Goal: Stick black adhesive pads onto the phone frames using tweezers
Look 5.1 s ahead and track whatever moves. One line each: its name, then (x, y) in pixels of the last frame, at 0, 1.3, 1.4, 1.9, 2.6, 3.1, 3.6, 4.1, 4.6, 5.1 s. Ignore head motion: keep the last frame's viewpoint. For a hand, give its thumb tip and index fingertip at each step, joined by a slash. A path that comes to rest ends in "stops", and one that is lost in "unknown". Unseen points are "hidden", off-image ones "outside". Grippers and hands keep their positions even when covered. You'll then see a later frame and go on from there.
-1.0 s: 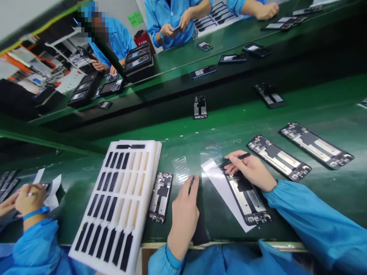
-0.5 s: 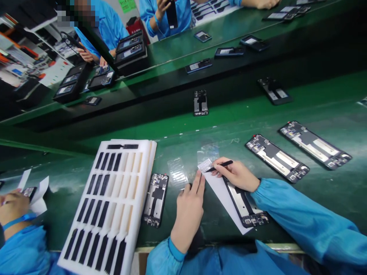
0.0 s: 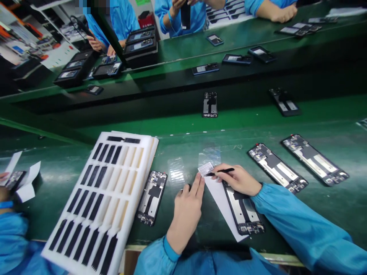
black tweezers: (220, 172) (226, 156) (231, 146) (231, 146) (228, 147) (228, 153) (229, 154) (229, 156) (222, 167) (220, 167)
black flex cable bunch: hidden hidden hidden hidden hidden (205, 157) (207, 159) (207, 164) (193, 181) hidden
left hand: (188, 200)/(202, 179) (183, 199)/(199, 179) (183, 193)/(198, 174) (195, 166)/(206, 152) (198, 166)/(206, 151) (213, 157)/(213, 155) (214, 157)/(215, 156) (210, 158)/(216, 160) (185, 189)/(202, 178) (187, 191)/(202, 178)
right hand: (216, 173)/(212, 175) (221, 154)/(217, 157) (226, 144)/(223, 148) (226, 143)/(222, 146) (224, 144)/(220, 146) (225, 151)/(218, 153) (225, 153)/(218, 154) (228, 152)/(220, 155) (218, 169)/(212, 170) (217, 170)/(210, 172)

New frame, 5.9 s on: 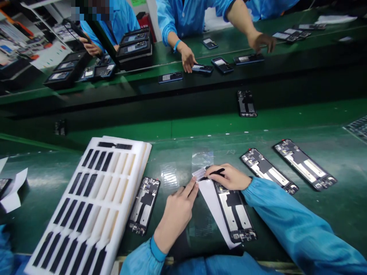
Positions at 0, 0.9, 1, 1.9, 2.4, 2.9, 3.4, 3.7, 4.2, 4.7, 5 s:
black tweezers: (212, 174) (213, 173) (212, 172) (240, 180) (238, 181) (233, 185) (245, 168) stops
black flex cable bunch: hidden hidden hidden (185, 202) (170, 197) (203, 212) (243, 234) (238, 230) (243, 231) (239, 231) (240, 229)
black and silver phone frame: (236, 212) (236, 212) (236, 212) (236, 212) (236, 212) (236, 212) (235, 206) (237, 207) (241, 209) (245, 210) (247, 210)
left hand: (182, 200)/(197, 185) (183, 200)/(197, 185) (183, 199)/(197, 184) (188, 205)/(186, 189) (171, 201)/(170, 190) (203, 216)/(205, 205) (247, 241)/(258, 234) (245, 240)/(255, 231) (244, 240)/(258, 231) (240, 237)/(254, 229) (241, 235)/(254, 229)
right hand: (209, 175)/(204, 177) (209, 174)/(200, 172) (207, 172)/(200, 173) (235, 180)/(225, 181) (233, 181)/(224, 178) (235, 189)/(225, 187) (248, 163)/(238, 165) (242, 162)/(238, 168) (239, 163)/(239, 169) stops

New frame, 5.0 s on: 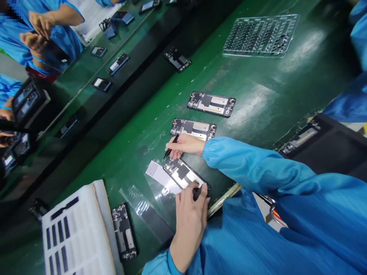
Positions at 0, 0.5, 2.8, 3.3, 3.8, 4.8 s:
black tweezers: (171, 147) (187, 147) hidden hidden hidden (152, 203)
black flex cable bunch: (197, 192) (179, 207) outside outside outside (157, 237)
left hand: (200, 196)/(205, 184) (185, 196)/(174, 179) outside outside outside (156, 250)/(148, 222)
right hand: (166, 147)/(167, 151) (180, 149)/(175, 157) unknown

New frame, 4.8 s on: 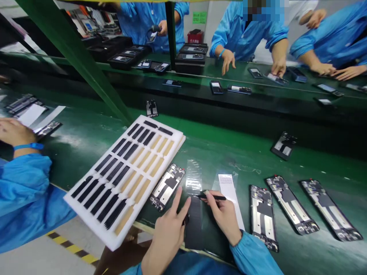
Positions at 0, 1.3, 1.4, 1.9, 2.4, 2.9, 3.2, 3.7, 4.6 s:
black tweezers: (211, 196) (220, 202) (219, 202) (221, 204) (246, 204) (251, 163) stops
black flex cable bunch: (186, 218) (193, 211) (193, 211) (192, 211) (188, 202) (227, 176) (226, 172) (227, 172) (220, 162)
left hand: (176, 224)/(189, 200) (191, 198)/(199, 200) (192, 198)/(199, 200) (197, 200)/(198, 199) (193, 194)/(191, 189) (215, 176)/(228, 167) (216, 173)/(228, 162) (217, 172)/(228, 161) (227, 154)/(225, 161)
right hand: (207, 194)/(202, 195) (217, 197)/(209, 194) (217, 197)/(209, 195) (217, 199)/(208, 196) (245, 195)/(234, 192) (254, 157)/(245, 161) (250, 157)/(241, 160) (247, 158)/(239, 160) (254, 157)/(241, 156)

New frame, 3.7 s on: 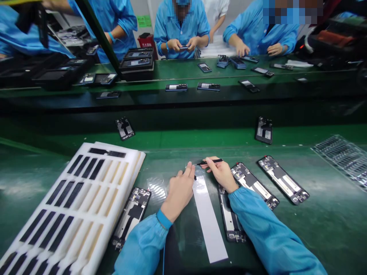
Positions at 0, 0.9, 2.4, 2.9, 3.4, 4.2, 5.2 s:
black tweezers: (209, 162) (211, 162) (213, 171) (216, 179) (223, 181) (223, 182) (245, 178)
black flex cable bunch: (194, 178) (181, 173) (190, 176) (181, 186) (200, 203) (203, 203) (188, 209)
left hand: (184, 182)/(193, 166) (184, 164)/(187, 169) (197, 175)/(198, 175) (180, 190)/(187, 183) (183, 214)/(201, 192) (187, 208)/(204, 188) (190, 210)/(192, 200)
right hand: (206, 159)/(203, 162) (210, 157)/(203, 158) (211, 169)/(203, 170) (214, 175)/(209, 179) (221, 180)/(216, 182) (220, 181)/(215, 185) (241, 174)/(230, 172)

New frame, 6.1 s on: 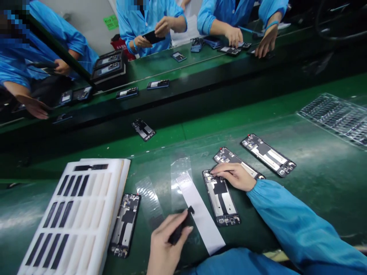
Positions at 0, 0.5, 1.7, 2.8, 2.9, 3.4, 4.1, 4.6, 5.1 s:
black tweezers: (220, 172) (223, 162) (243, 167) hidden hidden hidden (219, 188) (166, 215) (161, 217)
black flex cable bunch: (182, 225) hidden hidden (116, 248) (117, 254) (133, 264) (145, 256) (154, 249) (149, 244)
black and silver phone frame: (221, 197) (220, 194) (223, 196) (195, 132) (197, 129) (179, 131) stops
black and silver phone frame: (143, 129) (143, 129) (143, 129) (143, 129) (143, 129) (151, 131) (201, 198) (194, 205) (194, 205)
left hand: (186, 227)/(188, 213) (224, 229)/(234, 218) (204, 213)/(223, 196) (123, 238)/(128, 229) (121, 242)/(127, 232) (136, 254)/(143, 245) (146, 246)/(150, 235) (151, 249)/(151, 225) (149, 243)/(149, 229)
right hand: (217, 172)/(212, 174) (222, 160)/(212, 163) (234, 152)/(222, 148) (199, 124)/(202, 123) (197, 120)/(200, 119) (153, 117)/(160, 122) (206, 184)/(222, 199) (156, 215)/(159, 218) (153, 215)/(152, 216)

